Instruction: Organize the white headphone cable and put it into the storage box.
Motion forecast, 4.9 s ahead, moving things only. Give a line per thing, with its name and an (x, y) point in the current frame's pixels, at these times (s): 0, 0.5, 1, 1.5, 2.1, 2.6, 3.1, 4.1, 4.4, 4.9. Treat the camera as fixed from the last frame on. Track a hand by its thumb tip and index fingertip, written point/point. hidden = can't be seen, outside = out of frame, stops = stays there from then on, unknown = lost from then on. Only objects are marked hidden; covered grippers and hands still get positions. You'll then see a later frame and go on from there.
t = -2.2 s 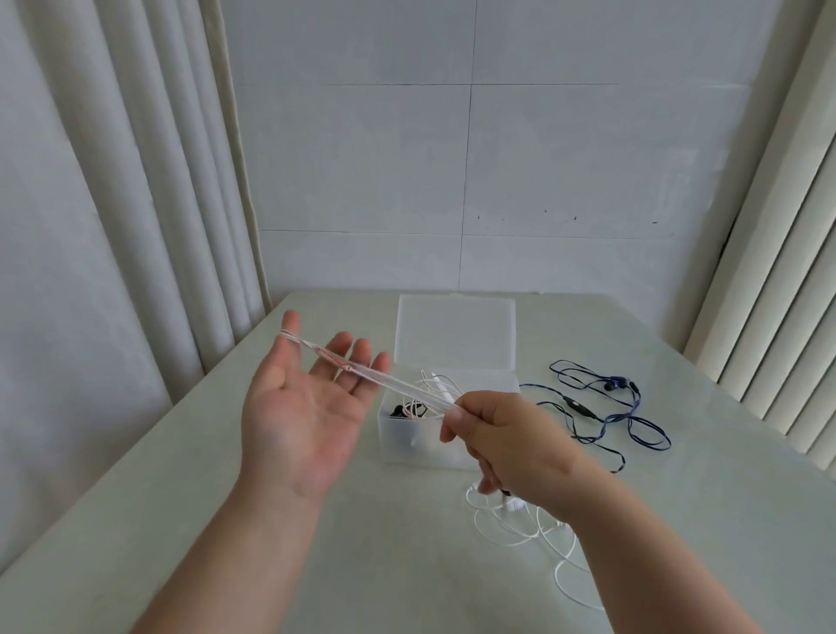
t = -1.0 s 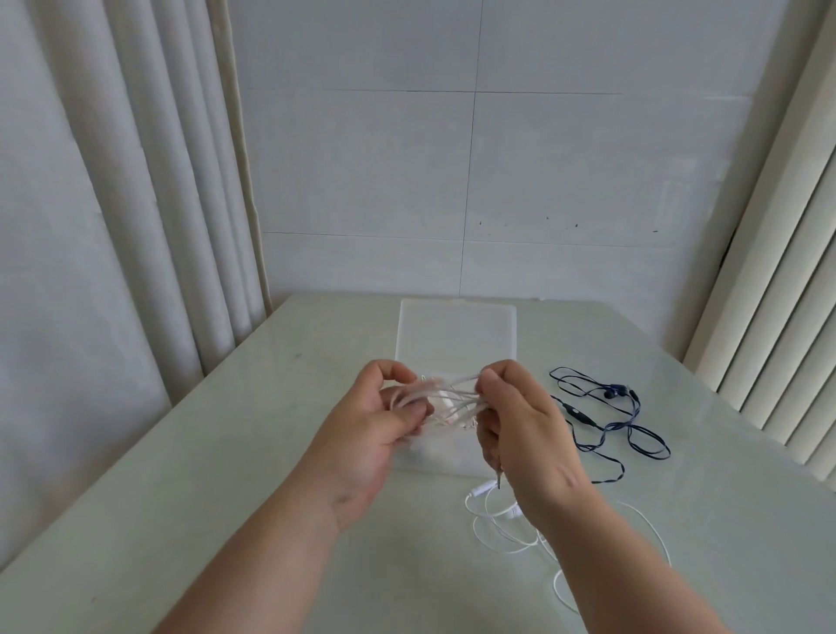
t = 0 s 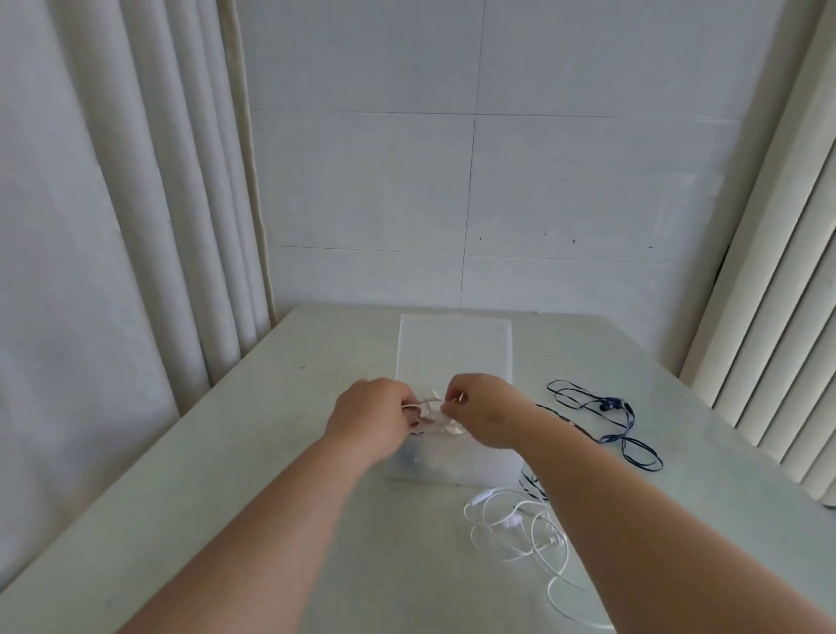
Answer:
white earphones with pink accents: (432, 410) (438, 418) (454, 422) (442, 422) stops
white earphones with inline remote: (525, 529) (525, 529) (525, 529) (544, 546) (516, 545) (486, 505) (489, 511) (479, 511) (486, 518) (491, 521)
left hand: (416, 405)/(418, 410) (416, 420)/(425, 418) (443, 399)/(443, 397) (488, 492)/(484, 496) (402, 379)/(409, 390) (372, 383)/(377, 392) (379, 412)/(371, 434) (383, 396)/(380, 388) (403, 433)/(428, 419) (481, 491)/(496, 460)
right hand: (445, 400)/(449, 410) (465, 424)/(457, 422) (504, 396)/(498, 401) (515, 419)/(508, 427) (445, 439)/(440, 444) (460, 397)/(460, 424) (541, 358)/(529, 381) (562, 348)/(542, 366) (533, 356)/(514, 376) (529, 357)/(506, 375)

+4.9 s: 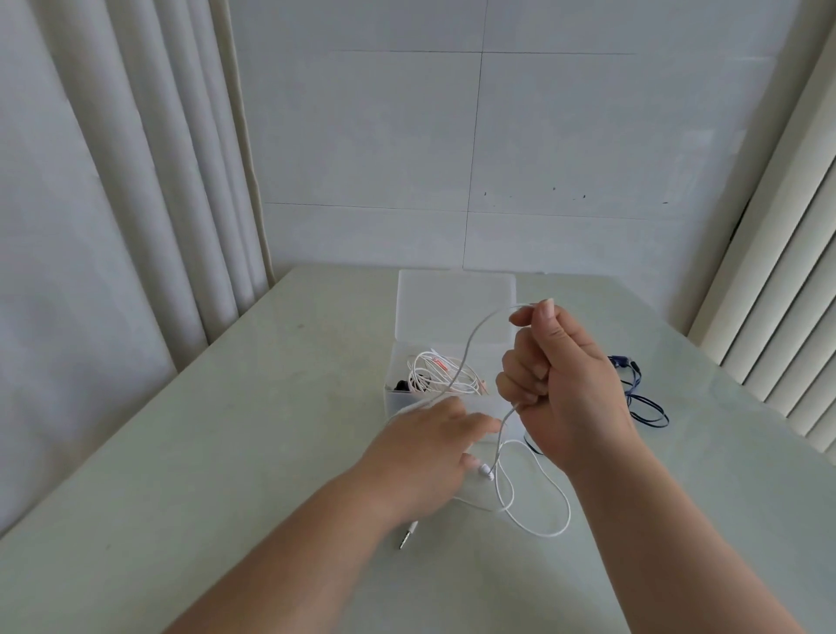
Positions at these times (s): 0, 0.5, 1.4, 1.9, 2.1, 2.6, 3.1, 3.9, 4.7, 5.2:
white earphones with inline remote: (494, 471) (488, 463) (456, 459) (456, 472) (444, 458) (398, 416) (433, 414) (379, 391) (382, 388) (381, 399)
left hand: (483, 445)/(498, 415) (478, 427)/(482, 442) (412, 391)/(413, 427) (455, 401)/(467, 358) (401, 335)/(413, 362) (317, 286)/(342, 297) (432, 340)/(440, 357) (278, 293)/(300, 308) (259, 307)/(287, 317) (265, 303)/(291, 316)
right hand: (537, 304)/(512, 323) (544, 302)/(520, 323) (555, 303)/(535, 324) (476, 361)/(461, 383) (481, 365)/(484, 376) (497, 341)/(496, 372) (447, 391)/(437, 416) (506, 381)/(501, 375) (541, 329)/(533, 328) (509, 360)/(503, 348)

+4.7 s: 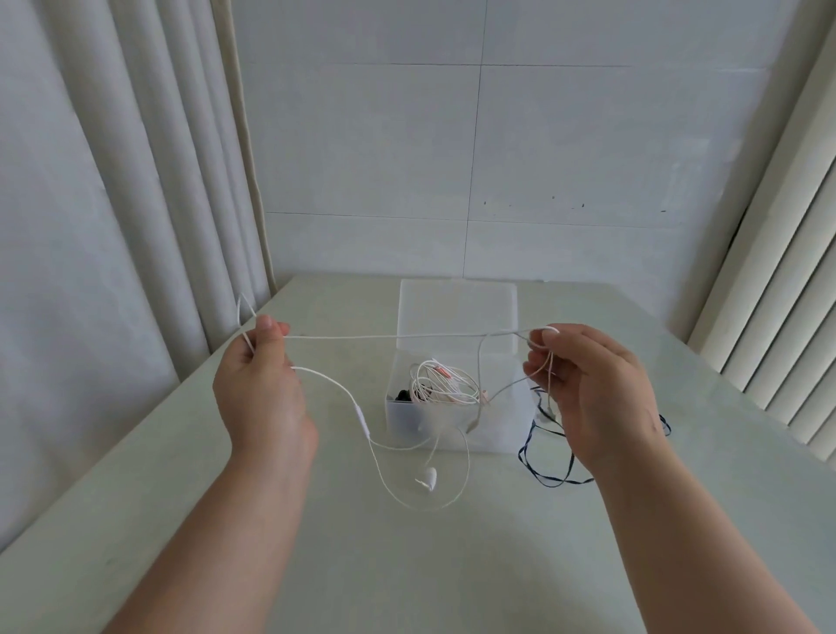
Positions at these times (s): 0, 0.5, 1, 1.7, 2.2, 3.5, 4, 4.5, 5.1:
white earphones with inline remote: (385, 399) (384, 410) (362, 464) (377, 432) (391, 380) (441, 451) (436, 435) (416, 431) (417, 441)
left hand: (262, 318)/(290, 328) (268, 314)/(294, 327) (279, 312)/(304, 328) (263, 313)/(289, 326) (243, 321)/(270, 333) (443, 376)/(449, 393) (457, 393)/(448, 401) (430, 364)/(426, 377) (424, 364)/(428, 374)
right hand: (543, 339)/(535, 339) (511, 370)/(505, 358) (469, 411)/(465, 403) (489, 370)/(506, 404) (558, 323)/(537, 340) (481, 354)/(462, 372) (483, 380)/(486, 402) (422, 421)/(454, 419) (447, 387)/(451, 401)

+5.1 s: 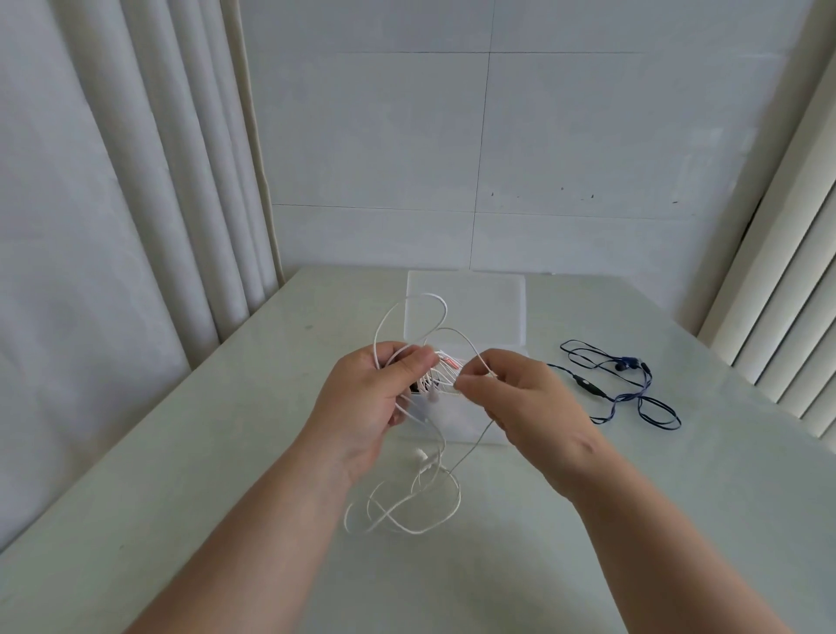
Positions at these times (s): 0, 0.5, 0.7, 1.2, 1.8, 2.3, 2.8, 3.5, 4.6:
white earphones with inline remote: (425, 431) (402, 422) (390, 411) (391, 408) (383, 364) (413, 354) (418, 348) (433, 397) (404, 371)
left hand: (432, 354)/(436, 365) (340, 303)/(359, 331) (301, 297)/(307, 320) (329, 287)/(342, 315) (299, 289)/(323, 301) (269, 318)/(267, 339) (275, 295)/(234, 269) (440, 356)/(436, 377) (372, 314)/(375, 333)
right hand: (456, 378)/(459, 392) (513, 367)/(500, 382) (487, 413)/(495, 432) (437, 403)/(422, 351) (445, 387)/(468, 420) (548, 312)/(558, 342) (563, 312)/(549, 319) (494, 325)/(467, 381) (479, 385)/(466, 376)

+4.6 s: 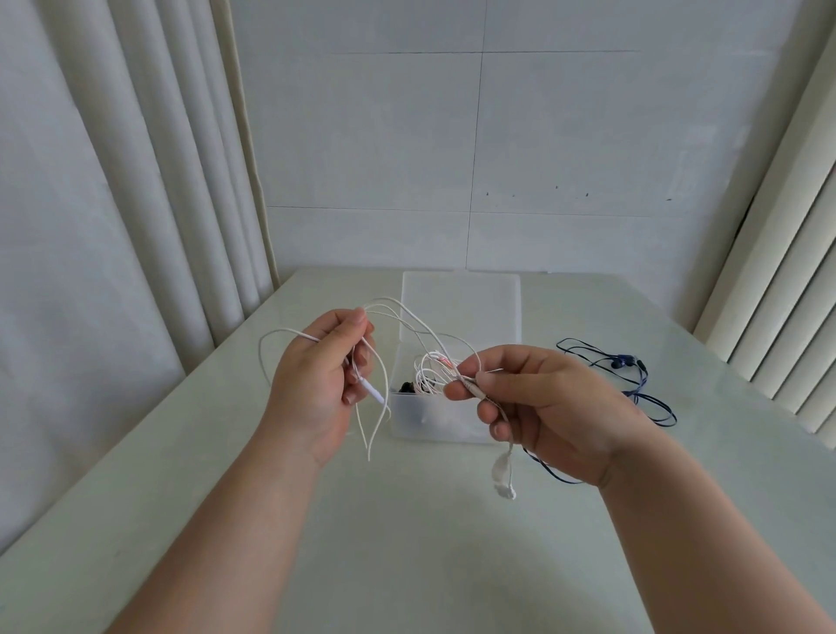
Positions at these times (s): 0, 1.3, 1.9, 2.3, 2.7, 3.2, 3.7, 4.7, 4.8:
white earphones with inline remote: (398, 373) (398, 372) (398, 372) (398, 365) (403, 369) (401, 373) (414, 385) (428, 398) (428, 399)
left hand: (366, 316)/(369, 335) (373, 321)/(382, 341) (377, 323)/(385, 341) (380, 325)/(389, 341) (378, 323)/(387, 341) (376, 321)/(385, 339) (411, 340)/(407, 356) (439, 374)/(443, 390) (435, 373)/(438, 387)
right hand: (473, 385)/(461, 376) (479, 397)/(450, 365) (472, 377)/(461, 348) (477, 346)/(465, 371) (486, 333)/(493, 371) (498, 346)/(489, 367) (477, 356)/(469, 369) (476, 386)/(462, 383) (470, 392)/(462, 381)

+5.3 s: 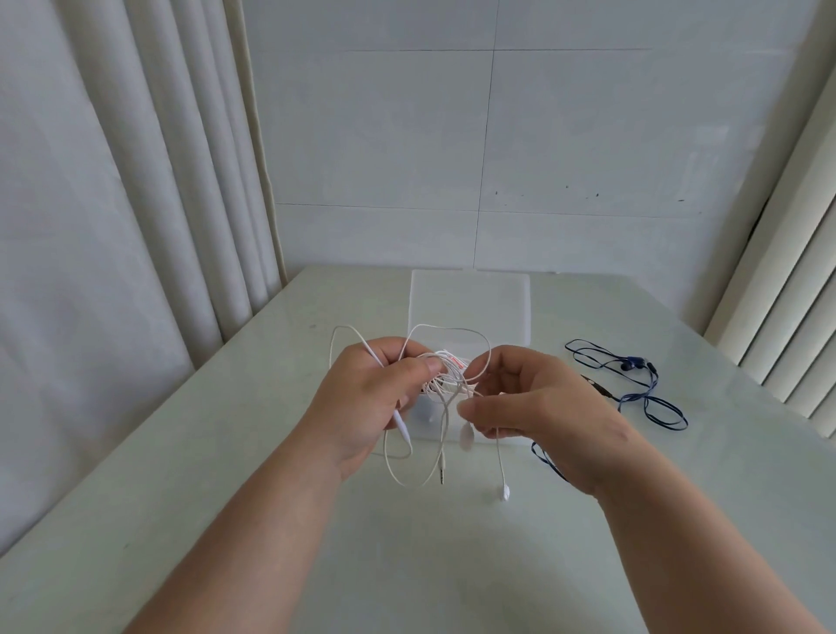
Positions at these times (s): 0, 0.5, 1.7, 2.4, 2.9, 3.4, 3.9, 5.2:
white earphones with inline remote: (432, 399) (433, 399) (431, 404) (439, 410) (440, 412) (436, 406) (434, 410) (415, 410)
left hand: (434, 364)/(443, 373) (441, 365)/(445, 373) (441, 365)/(441, 377) (450, 392)/(424, 411) (447, 400)/(438, 416) (437, 365)/(432, 380) (443, 373)/(435, 392) (407, 339)/(418, 366)
right hand: (457, 416)/(464, 391) (454, 399)/(463, 387) (445, 394)/(445, 391) (499, 335)/(502, 342) (510, 365)/(487, 332) (524, 377)/(495, 367) (450, 400)/(459, 403) (434, 429)/(449, 354)

